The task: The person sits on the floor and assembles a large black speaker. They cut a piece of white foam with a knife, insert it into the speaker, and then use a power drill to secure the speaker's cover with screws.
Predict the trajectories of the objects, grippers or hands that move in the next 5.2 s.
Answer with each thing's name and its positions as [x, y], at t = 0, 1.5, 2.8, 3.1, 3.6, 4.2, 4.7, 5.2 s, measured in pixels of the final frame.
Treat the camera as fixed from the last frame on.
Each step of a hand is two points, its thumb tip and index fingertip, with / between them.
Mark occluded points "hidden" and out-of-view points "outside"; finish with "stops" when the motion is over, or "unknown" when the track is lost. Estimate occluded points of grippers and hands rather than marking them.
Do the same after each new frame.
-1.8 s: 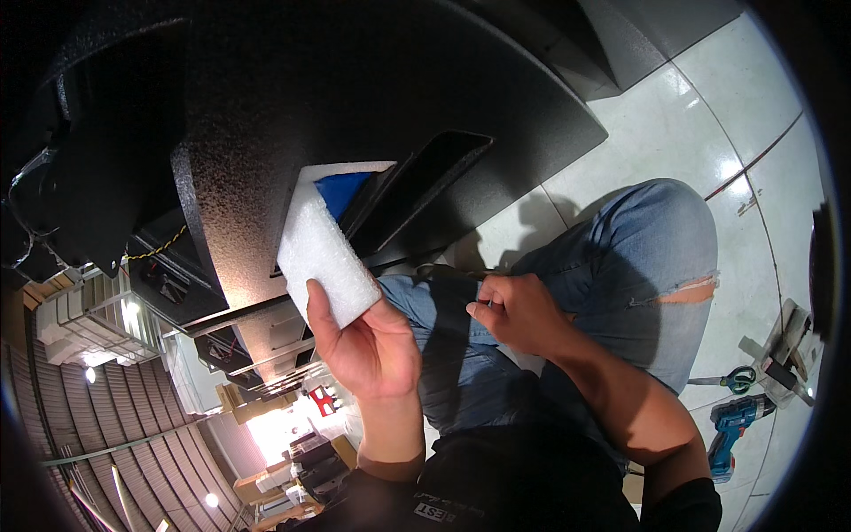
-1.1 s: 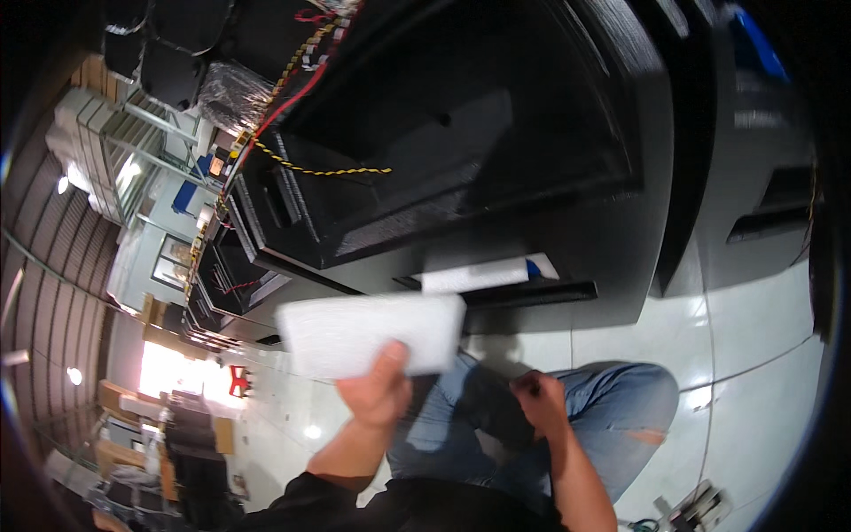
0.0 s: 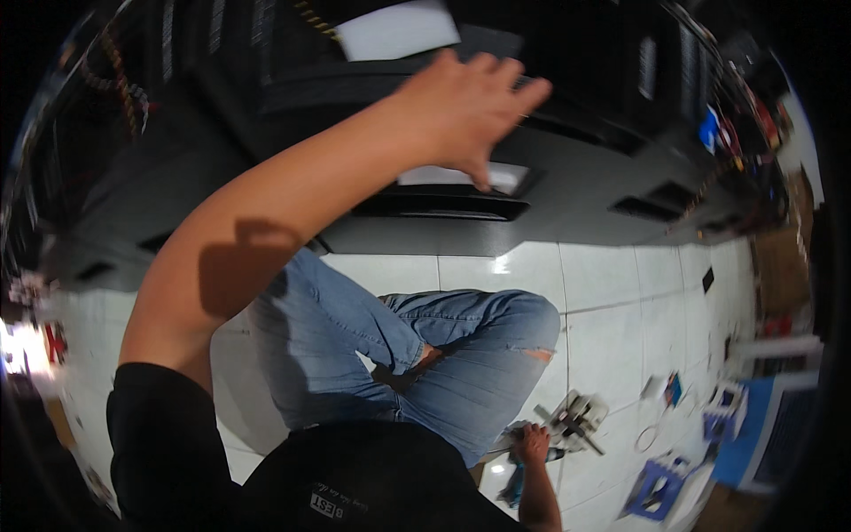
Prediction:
green-handled scissors: hidden [380, 285] [501, 260] [505, 244] [516, 266] [400, 268] [412, 259] [446, 313]
left hand: [473, 173]/[537, 83] [458, 169]/[506, 89] [466, 173]/[514, 79] [476, 154]/[517, 80] [447, 160]/[519, 74] [438, 147]/[521, 79] [442, 138]/[523, 82] [458, 148]/[512, 75]
right hand: [518, 437]/[526, 430] [400, 227]/[389, 255] [471, 268]/[480, 259] [476, 260]/[484, 240] [484, 272]/[494, 259] [389, 232]/[394, 264] [397, 211]/[403, 239] [453, 278]/[427, 291]

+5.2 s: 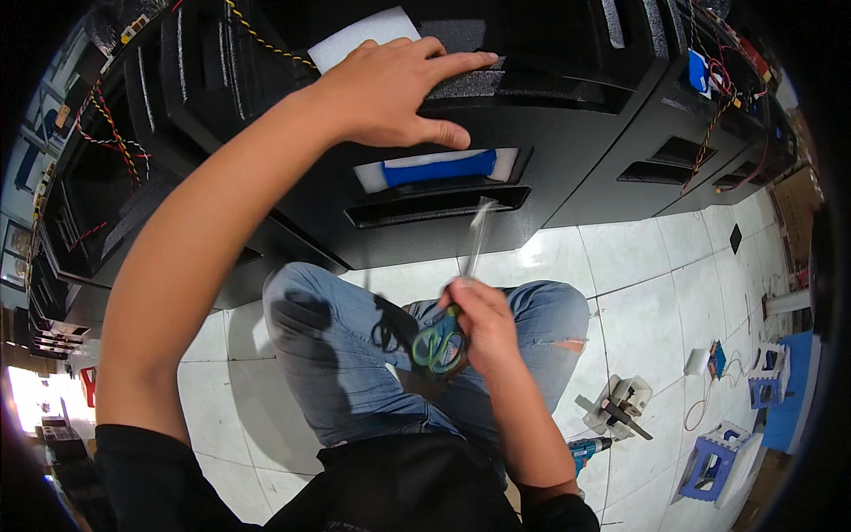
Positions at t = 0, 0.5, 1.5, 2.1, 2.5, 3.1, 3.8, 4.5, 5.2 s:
white foam block: [362, 35] [362, 35] [362, 35] [362, 35] [362, 35] [362, 35] [389, 42] [332, 145] [432, 187]
green-handled scissors: [455, 309] [487, 218] [425, 207] [405, 210] [454, 210] [458, 202] [534, 295] [561, 397] [568, 390]
left hand: [447, 140]/[486, 56] [469, 132]/[479, 55] [471, 131]/[436, 68] [470, 123]/[432, 65] [469, 128]/[436, 64] [459, 125]/[425, 63] [410, 55]/[385, 28] [348, 170]/[324, 122] [446, 189]/[456, 207]
right hand: [462, 273]/[439, 290] [478, 246]/[477, 241] [434, 196]/[420, 216] [405, 195]/[392, 213] [450, 202]/[438, 218] [447, 180]/[438, 200] [516, 302]/[514, 295] [560, 393]/[571, 396] [484, 199]/[496, 192]

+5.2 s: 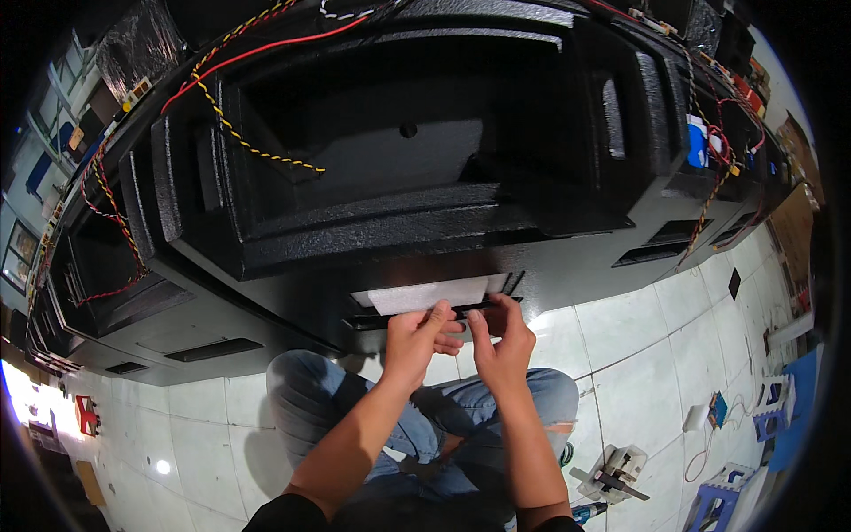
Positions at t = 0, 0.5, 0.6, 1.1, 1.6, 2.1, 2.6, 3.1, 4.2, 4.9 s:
white foam block: [428, 295] [431, 311] [445, 310] [445, 312] [398, 349] [426, 403] [406, 417] [318, 426] [308, 428] [306, 429]
long black-handled knife: [622, 487] [622, 487] [622, 487] [622, 487] [622, 487] [622, 487] [617, 469] [504, 440] [293, 421] [290, 427]
left hand: [441, 300]/[452, 313] [400, 323]/[386, 319] [400, 323]/[384, 312] [403, 322]/[380, 317] [365, 368]/[345, 338] [414, 429]/[401, 407] [401, 440]/[404, 417] [353, 446]/[305, 400] [322, 429]/[276, 406] [322, 427]/[276, 407]
right hand: [478, 310]/[490, 301] [481, 308]/[495, 305] [487, 307]/[501, 302] [489, 310]/[500, 305] [460, 383]/[472, 358] [603, 458]/[593, 467] [617, 468]/[613, 467] [445, 491]/[454, 479] [324, 482]/[323, 465] [326, 485]/[323, 467]

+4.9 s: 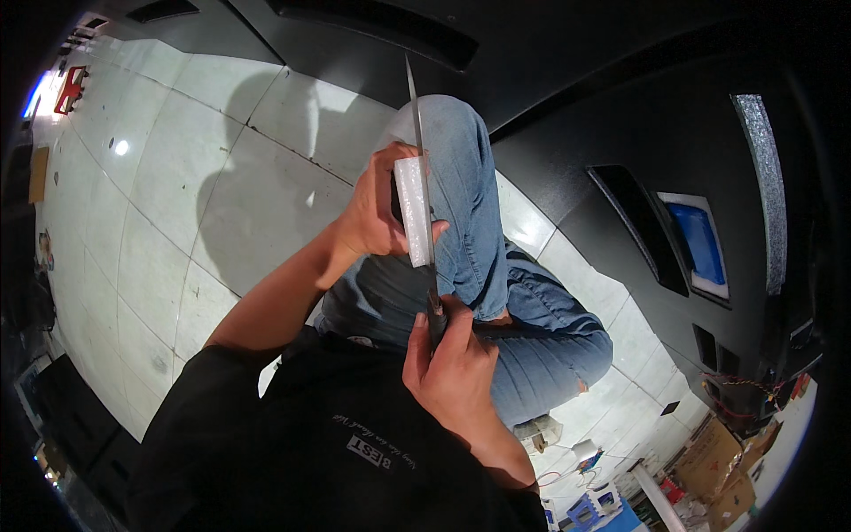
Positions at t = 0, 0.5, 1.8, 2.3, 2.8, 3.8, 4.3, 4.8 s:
white foam block: [414, 210] [416, 214] [373, 198] [374, 185] [408, 209] [407, 227] [406, 231] [419, 236]
long black-handled knife: [425, 206] [433, 217] [370, 201] [382, 195] [421, 163] [407, 184] [405, 188] [408, 194]
left hand: [437, 222]/[415, 160] [437, 223]/[414, 163] [421, 212]/[412, 163] [423, 211]/[416, 157] [381, 211]/[414, 196] [375, 249]/[417, 227] [389, 219]/[416, 219] [389, 242]/[424, 226]
right hand: [421, 319]/[443, 298] [425, 337]/[448, 307] [406, 337]/[425, 326] [413, 340]/[429, 325] [428, 323]/[455, 293] [423, 340]/[450, 317] [424, 347]/[447, 323] [427, 358]/[449, 337]

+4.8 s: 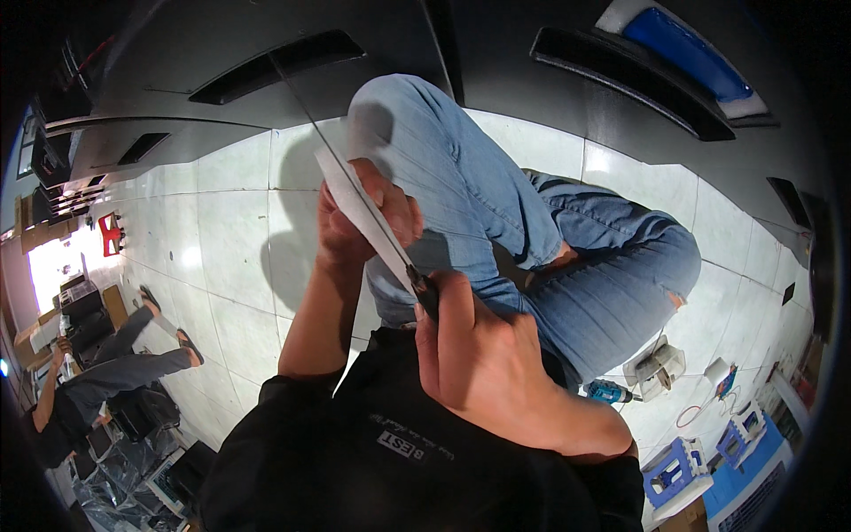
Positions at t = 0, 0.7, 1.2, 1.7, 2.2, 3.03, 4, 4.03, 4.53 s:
white foam block: [359, 209] [362, 205] [362, 201] [349, 189] [338, 173] [417, 146] [349, 187] [346, 186] [349, 166]
long black-handled knife: [351, 180] [366, 186] [371, 193] [373, 208] [372, 205] [467, 188] [379, 202] [377, 205] [324, 250]
left hand: [324, 226]/[369, 198] [309, 213]/[363, 184] [300, 202]/[362, 169] [268, 177]/[342, 125] [264, 155]/[335, 115] [347, 124]/[414, 118] [325, 212]/[334, 121] [315, 210]/[332, 119] [294, 146]/[363, 108]
right hand: [430, 318]/[443, 289] [434, 322]/[446, 291] [438, 327]/[452, 295] [443, 329]/[455, 299] [446, 329]/[455, 302] [474, 300]/[488, 279] [454, 297]/[464, 287] [450, 301]/[461, 289] [425, 315]/[444, 285]

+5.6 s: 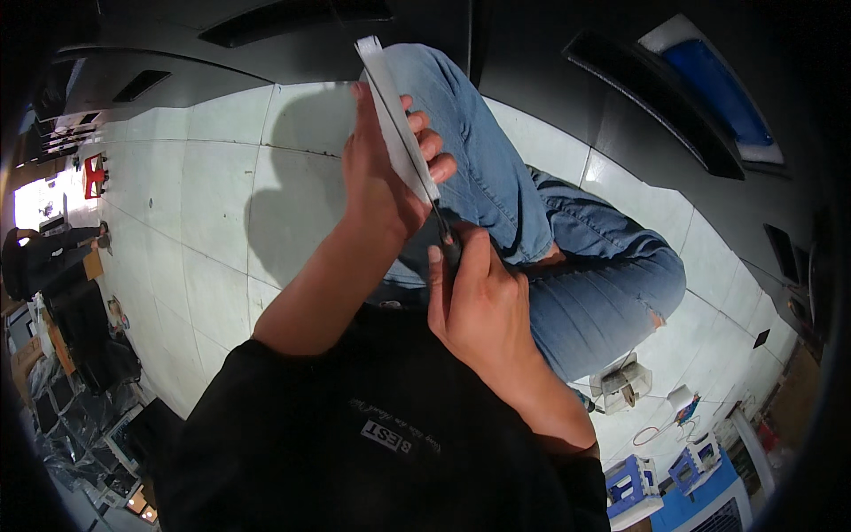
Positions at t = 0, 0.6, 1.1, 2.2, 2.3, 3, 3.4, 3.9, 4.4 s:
white foam block: [396, 120] [404, 118] [388, 135] [359, 143] [357, 138] [379, 166] [384, 179] [381, 174] [371, 165]
long black-handled knife: [412, 157] [421, 143] [400, 161] [351, 165] [345, 157] [388, 133] [386, 148] [383, 160] [368, 164]
left hand: [348, 86]/[407, 101] [369, 91]/[416, 104] [401, 171]/[370, 125] [424, 160]/[389, 102] [426, 160]/[390, 102] [337, 197]/[397, 155] [345, 192]/[395, 167] [327, 180]/[387, 152] [300, 164]/[381, 141]
right hand: [438, 255]/[458, 235] [447, 253]/[466, 235] [445, 280]/[464, 262] [430, 291]/[441, 271] [418, 280]/[436, 265] [425, 262]/[452, 239] [431, 284]/[455, 265] [438, 295]/[455, 281] [429, 293]/[452, 291]

